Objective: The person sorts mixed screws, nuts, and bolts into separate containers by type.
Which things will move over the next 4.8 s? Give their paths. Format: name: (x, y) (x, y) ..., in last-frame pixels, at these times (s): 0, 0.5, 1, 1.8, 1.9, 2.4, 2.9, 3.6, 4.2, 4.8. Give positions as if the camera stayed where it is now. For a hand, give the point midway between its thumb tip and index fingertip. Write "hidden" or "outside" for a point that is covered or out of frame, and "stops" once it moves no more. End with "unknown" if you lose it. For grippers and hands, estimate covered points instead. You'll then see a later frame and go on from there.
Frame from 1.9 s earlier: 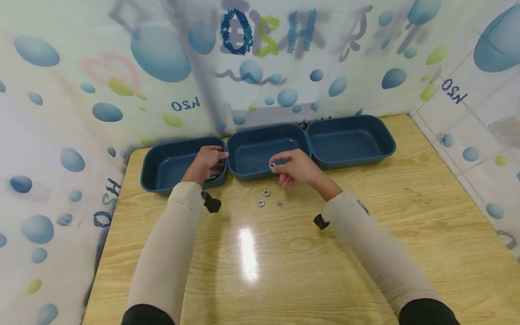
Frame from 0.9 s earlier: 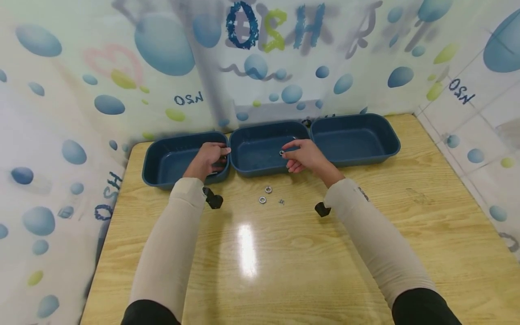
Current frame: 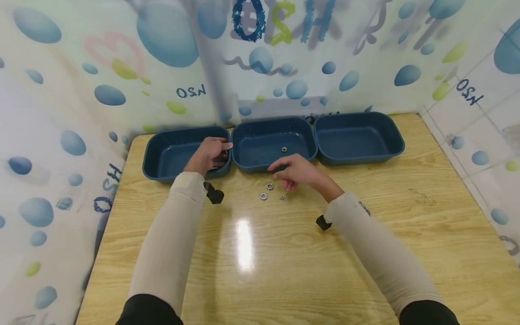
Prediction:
silver hex nut: (270, 186) (270, 186) (270, 186) (270, 183) (270, 182) (266, 169) (274, 153) hidden hidden hidden
right hand: (267, 173) (264, 186) (264, 187) (265, 185) (264, 184) (260, 170) (269, 154) (277, 151) (277, 152) (273, 156)

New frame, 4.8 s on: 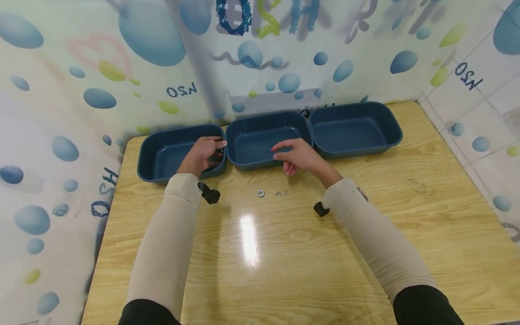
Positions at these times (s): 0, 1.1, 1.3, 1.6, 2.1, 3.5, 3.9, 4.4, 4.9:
silver hex nut: (260, 193) (260, 193) (260, 193) (260, 193) (259, 192) (262, 194) (262, 194) (262, 185) (262, 165)
right hand: (267, 153) (256, 182) (255, 185) (253, 189) (254, 193) (255, 194) (256, 193) (255, 183) (257, 164)

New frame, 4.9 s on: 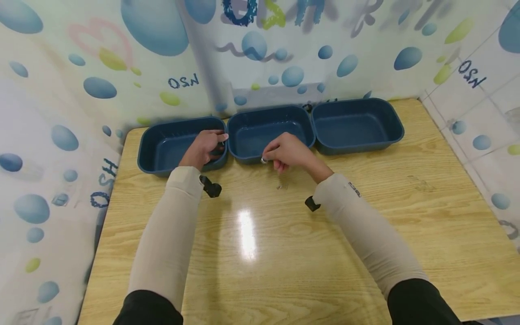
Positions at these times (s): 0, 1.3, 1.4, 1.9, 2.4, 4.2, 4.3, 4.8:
silver hex nut: (264, 160) (277, 149) stops
tiny screw: (278, 188) (278, 188) (278, 188) (278, 188) (278, 188) (278, 187) (278, 187) (290, 176)
left hand: (221, 132) (221, 132) (221, 132) (220, 132) (218, 114) (269, 187) stops
right hand: (259, 158) (273, 133) (274, 133) (275, 130) (298, 102) (390, 125) (393, 123) (386, 124)

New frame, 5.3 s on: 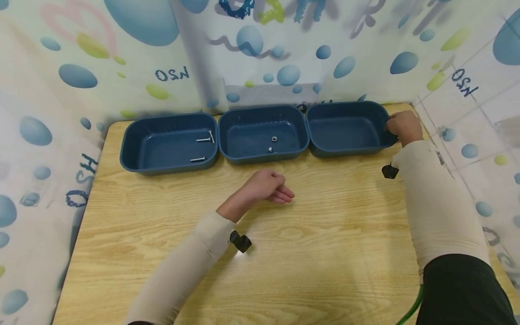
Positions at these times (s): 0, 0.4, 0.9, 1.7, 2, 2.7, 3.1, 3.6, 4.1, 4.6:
tiny screw: (297, 166) (309, 155) hidden hidden hidden (320, 134) stops
left hand: (282, 183) (306, 154) (318, 139) (318, 138) (318, 138) (303, 141) (283, 163) (263, 185) (267, 189) (270, 190)

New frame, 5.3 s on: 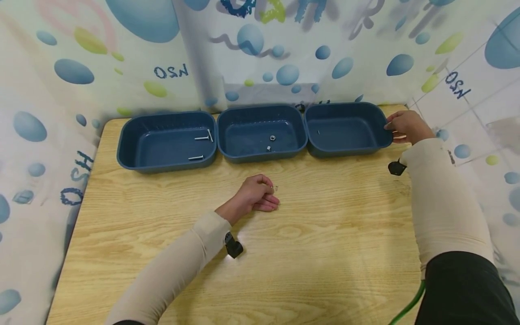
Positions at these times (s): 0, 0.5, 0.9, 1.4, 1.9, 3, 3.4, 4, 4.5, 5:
tiny screw: (272, 187) (273, 187) (276, 186) (300, 166) (330, 143) hidden hidden (317, 126) stops
left hand: (270, 189) (270, 189) (273, 186) (297, 164) (326, 140) (319, 132) (320, 132) (303, 128) (288, 145) (284, 168)

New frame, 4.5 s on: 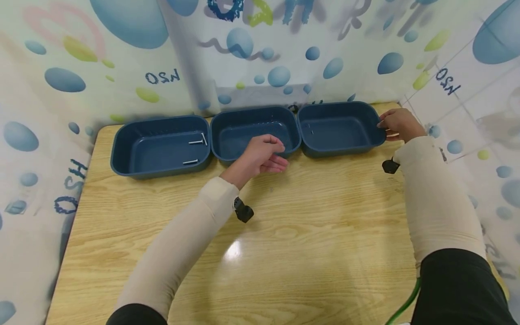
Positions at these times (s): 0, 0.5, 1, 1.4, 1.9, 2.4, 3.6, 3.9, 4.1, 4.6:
tiny screw: hidden hidden hidden hidden hidden (274, 187) (290, 176) (306, 159) (314, 152) (327, 132)
left hand: (280, 146) (277, 169) (272, 182) (269, 188) (269, 190) (269, 190) (285, 177) (301, 161) (310, 153) (322, 134)

